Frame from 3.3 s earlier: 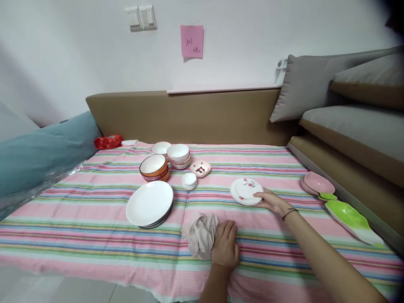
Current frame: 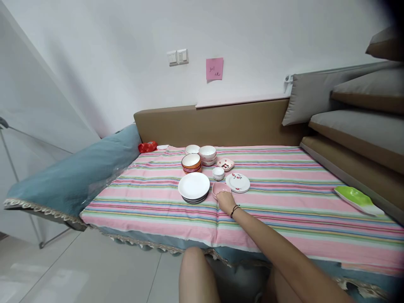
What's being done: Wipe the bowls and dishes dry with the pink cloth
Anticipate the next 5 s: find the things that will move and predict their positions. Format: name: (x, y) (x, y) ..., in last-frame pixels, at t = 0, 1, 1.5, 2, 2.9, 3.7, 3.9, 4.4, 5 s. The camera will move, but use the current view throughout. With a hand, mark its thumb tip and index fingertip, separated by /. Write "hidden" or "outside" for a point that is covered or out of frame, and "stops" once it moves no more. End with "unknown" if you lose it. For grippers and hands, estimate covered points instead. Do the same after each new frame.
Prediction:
pale pink cloth: hidden hidden hidden outside outside outside outside (313, 281) (306, 202)
green and white leaf-shaped dish: (357, 199) (354, 192) (332, 196) (249, 210) (249, 206) stops
right hand: (217, 201)/(219, 200) (356, 208)/(366, 201) (340, 206)/(340, 209) (264, 223)/(258, 217) outside outside outside (341, 261)/(341, 263) (349, 237)/(335, 227)

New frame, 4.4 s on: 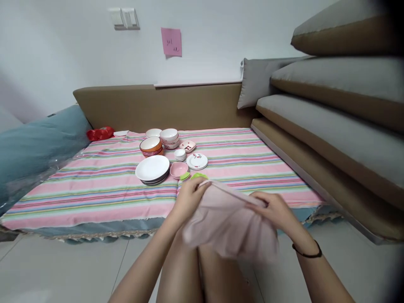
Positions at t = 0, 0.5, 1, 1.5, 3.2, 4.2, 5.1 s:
pale pink cloth: (230, 223) (243, 172) (240, 182) (280, 199) (244, 189) stops
left hand: (211, 181)/(213, 188) (221, 188)/(227, 188) (224, 200)/(226, 201) (248, 183)/(245, 187) (200, 217)/(204, 215) (180, 177)/(186, 194) unknown
right hand: (248, 205)/(249, 206) (266, 191)/(259, 186) (272, 196)/(266, 193) (312, 157)/(303, 149) (214, 230)/(211, 218) (213, 174)/(209, 193) (207, 177)/(209, 195)

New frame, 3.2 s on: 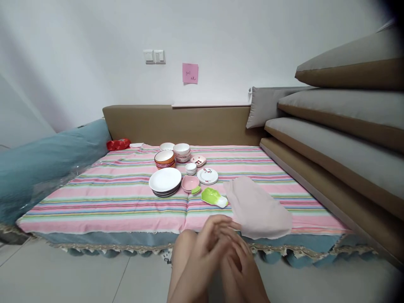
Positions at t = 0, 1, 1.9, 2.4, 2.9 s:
left hand: (222, 230)/(224, 229) (194, 190)/(200, 208) unknown
right hand: (229, 249)/(226, 236) (227, 189)/(223, 208) (221, 191)/(223, 211) (220, 192)/(222, 210) (231, 198)/(229, 207)

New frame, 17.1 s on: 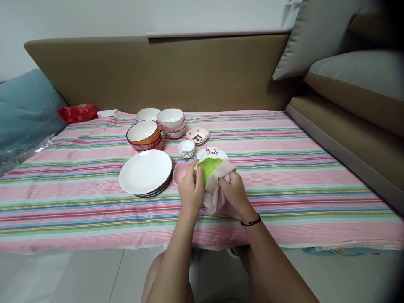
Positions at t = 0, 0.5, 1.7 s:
pale pink cloth: (217, 187) (216, 200) (215, 195)
green and white leaf-shaped dish: (208, 170) (209, 195) (209, 193)
left hand: (200, 168)/(200, 166) (215, 173)/(214, 173) (215, 181)/(213, 170)
right hand: (218, 176)/(217, 175) (213, 181)/(210, 182) (216, 182)/(210, 179)

